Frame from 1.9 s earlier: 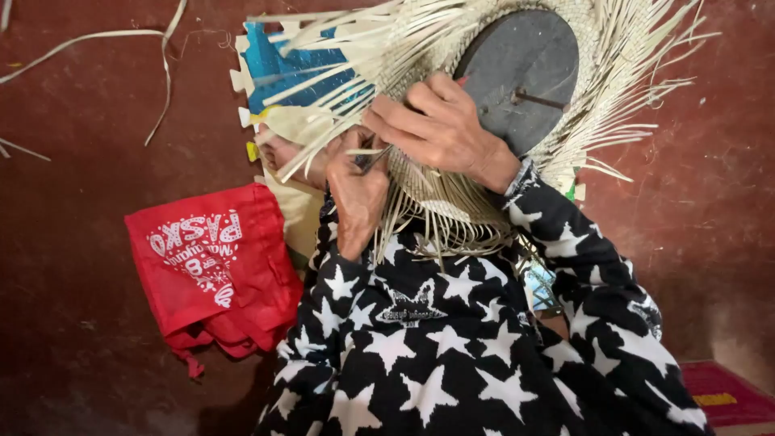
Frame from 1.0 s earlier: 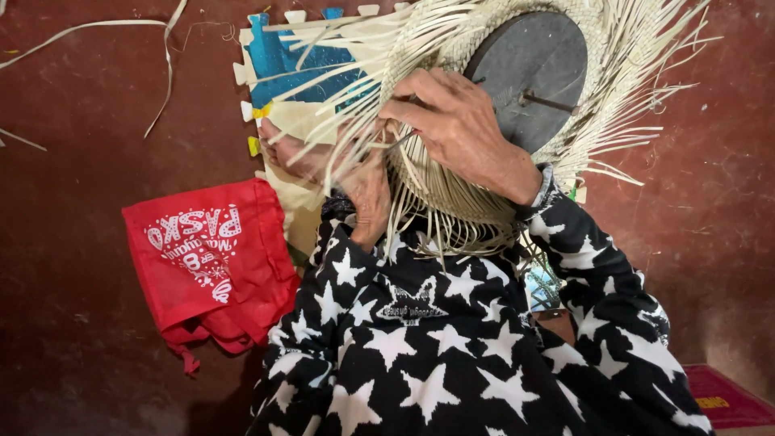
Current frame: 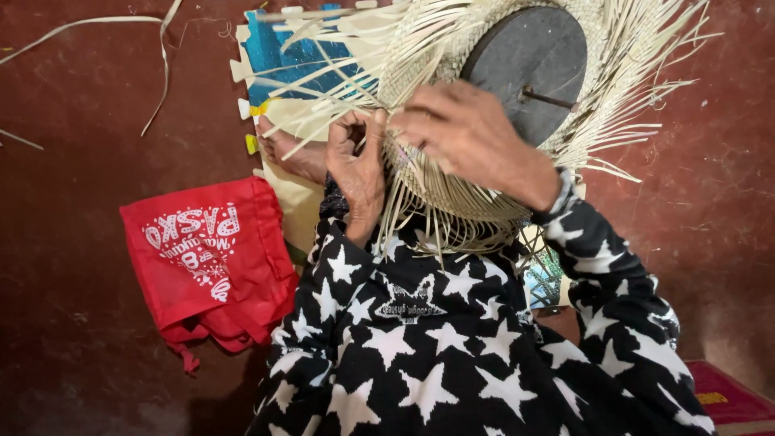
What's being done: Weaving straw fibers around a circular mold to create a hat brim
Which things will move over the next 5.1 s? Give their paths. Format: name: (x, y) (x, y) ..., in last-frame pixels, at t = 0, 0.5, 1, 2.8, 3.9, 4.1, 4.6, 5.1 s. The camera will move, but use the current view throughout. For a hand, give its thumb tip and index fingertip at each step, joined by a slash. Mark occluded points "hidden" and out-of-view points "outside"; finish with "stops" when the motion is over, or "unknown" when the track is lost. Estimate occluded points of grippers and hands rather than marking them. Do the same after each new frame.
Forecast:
red-handled metal weaving tool: (442, 126) (446, 147) (414, 175) (460, 76) (445, 82) stops
left hand: (384, 120)/(371, 118) (386, 115)/(384, 129) (393, 131)/(385, 141) (363, 132)/(376, 112) (372, 173)/(372, 142) (382, 167)/(390, 141) (388, 171)/(404, 155) (398, 172)/(394, 158)
right hand: (413, 124)/(404, 122) (419, 137)/(403, 136) (367, 191)/(363, 167) (429, 86)/(415, 97) (390, 117)/(415, 93) (376, 119)/(414, 92) (380, 105)/(415, 89) (385, 136)/(415, 97)

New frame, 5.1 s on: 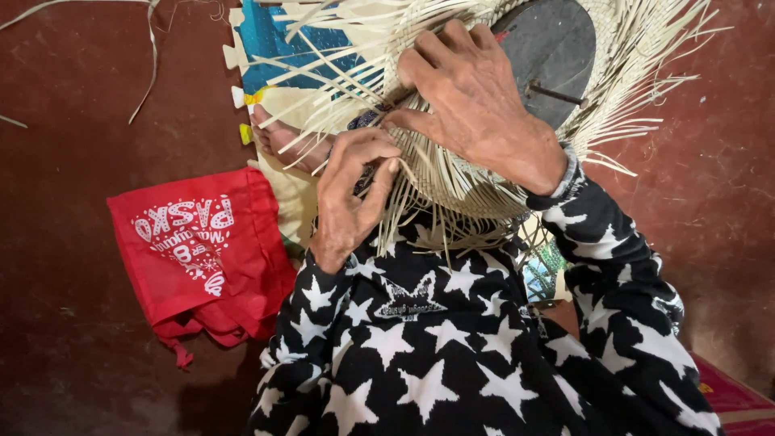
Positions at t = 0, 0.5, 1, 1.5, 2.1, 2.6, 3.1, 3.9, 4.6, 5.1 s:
red-handled metal weaving tool: (444, 73) (442, 83) (440, 88) (444, 88) stops
left hand: (398, 165)/(395, 150) (374, 130)/(371, 120) (384, 125)/(377, 116) (381, 128)/(372, 108) (382, 128)/(376, 122) (382, 129)/(377, 124) (376, 119)/(377, 115) (381, 123)/(375, 112) stops
right hand: (384, 126)/(417, 85) (396, 113)/(418, 91) (410, 101)/(408, 96) (411, 101)/(412, 96) (413, 100)/(413, 95) (397, 99)/(403, 74) (420, 140)/(403, 136) (418, 102)/(407, 80) (424, 93)/(415, 93) (423, 95)/(418, 99)

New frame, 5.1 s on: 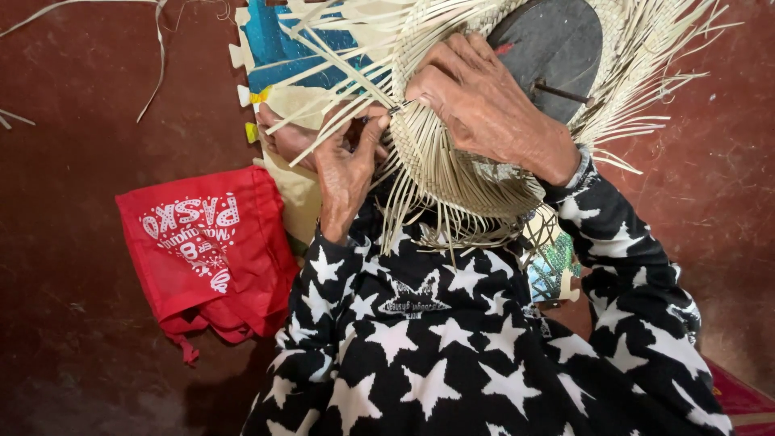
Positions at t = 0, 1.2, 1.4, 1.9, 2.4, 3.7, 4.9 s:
red-handled metal weaving tool: (449, 80) (450, 79) (458, 72) (459, 76) (464, 71) (513, 85) (428, 86)
left hand: (386, 124)/(379, 112) (397, 122)/(391, 121) (392, 121)/(390, 114) (397, 109)/(389, 114) (398, 118)/(391, 116) (390, 111)/(386, 113) (385, 136)/(381, 125)
right hand: (427, 93)/(421, 96) (440, 93)/(418, 97) (440, 94)/(408, 96) (432, 91)/(419, 92) (436, 96)/(411, 96) (465, 58)/(432, 44) (392, 109)/(389, 104)

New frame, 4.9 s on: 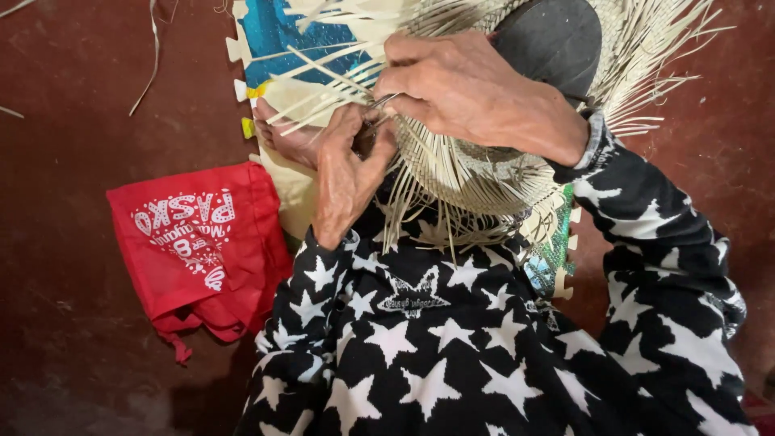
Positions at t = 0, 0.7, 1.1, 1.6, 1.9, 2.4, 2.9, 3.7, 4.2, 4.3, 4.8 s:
woven straw hat on round mold: (518, 78) (529, 74) (529, 70) (526, 69) (530, 69) (532, 69) (533, 71) (530, 71) (527, 71) (528, 70) (511, 69)
red-handled metal weaving tool: (434, 79) (413, 55) (474, 113) (462, 92) (424, 34) (432, 54) (442, 61) (469, 103) (467, 102) (467, 100) (465, 71)
left hand: (389, 130)/(386, 118) (397, 121)/(395, 123) (392, 118)/(400, 114) (392, 113)/(395, 105) (394, 120)/(394, 109) (392, 117)/(383, 108) (401, 117)/(396, 114) (380, 121)/(380, 108) (376, 127)/(372, 116) (379, 123)/(375, 114) (391, 102)/(370, 105)
right hand: (397, 102)/(394, 96) (375, 71)/(378, 74) (439, 146)/(428, 149) (425, 103)/(395, 105) (358, 65)/(354, 66) (394, 83)/(374, 78) (397, 82)/(396, 81) (443, 114)/(420, 120) (440, 113)/(418, 121) (439, 115)/(417, 121) (430, 72)/(407, 69)

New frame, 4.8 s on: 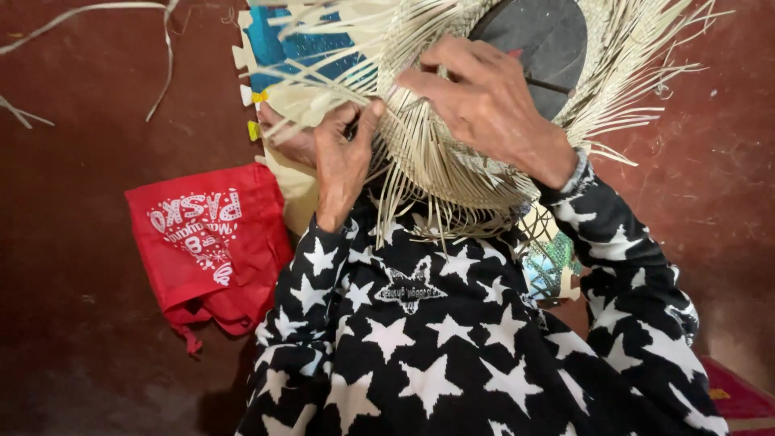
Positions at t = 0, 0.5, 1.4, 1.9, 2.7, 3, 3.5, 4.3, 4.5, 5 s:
red-handled metal weaving tool: (460, 75) (421, 87) (436, 88) (463, 87) (469, 60) (466, 59) (462, 63) (463, 50) (457, 45) (455, 53)
left hand: (389, 107)/(370, 110) (371, 135)/(381, 115) (386, 132)/(390, 117) (387, 114)/(385, 132) (392, 114)/(368, 112) (391, 107)/(360, 107) (307, 118)/(325, 94) (385, 113)/(377, 99) (384, 110)/(383, 101) (387, 114)/(385, 103)
right hand: (426, 77)/(403, 75) (384, 107)/(374, 102) (392, 102)/(389, 101) (425, 95)/(409, 87) (412, 77)/(418, 69) (422, 73)/(413, 76) (424, 78)/(409, 76) (411, 73)/(406, 81) (417, 75)/(415, 85) (407, 86)/(409, 87)

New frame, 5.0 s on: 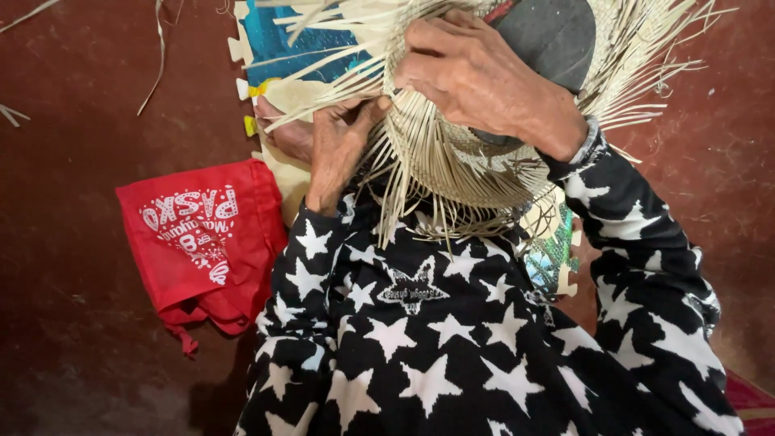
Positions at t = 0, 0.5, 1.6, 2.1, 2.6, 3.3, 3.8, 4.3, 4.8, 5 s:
red-handled metal weaving tool: (458, 44) (445, 59) (439, 66) (437, 68) (437, 69) (441, 68) stops
left hand: (387, 106)/(384, 95) (384, 114)/(362, 101) (391, 153)/(405, 130) (370, 134)/(369, 120) (375, 118)/(371, 113) (378, 106)/(375, 97) stops
right hand: (408, 77)/(411, 78) (413, 77)/(412, 74) (397, 103)/(411, 78) (405, 118)/(404, 75) (407, 103)/(409, 74) (407, 98)/(414, 83) (410, 84)/(415, 82) (387, 107)/(415, 81) (395, 105)/(414, 82) (397, 105)/(415, 82)

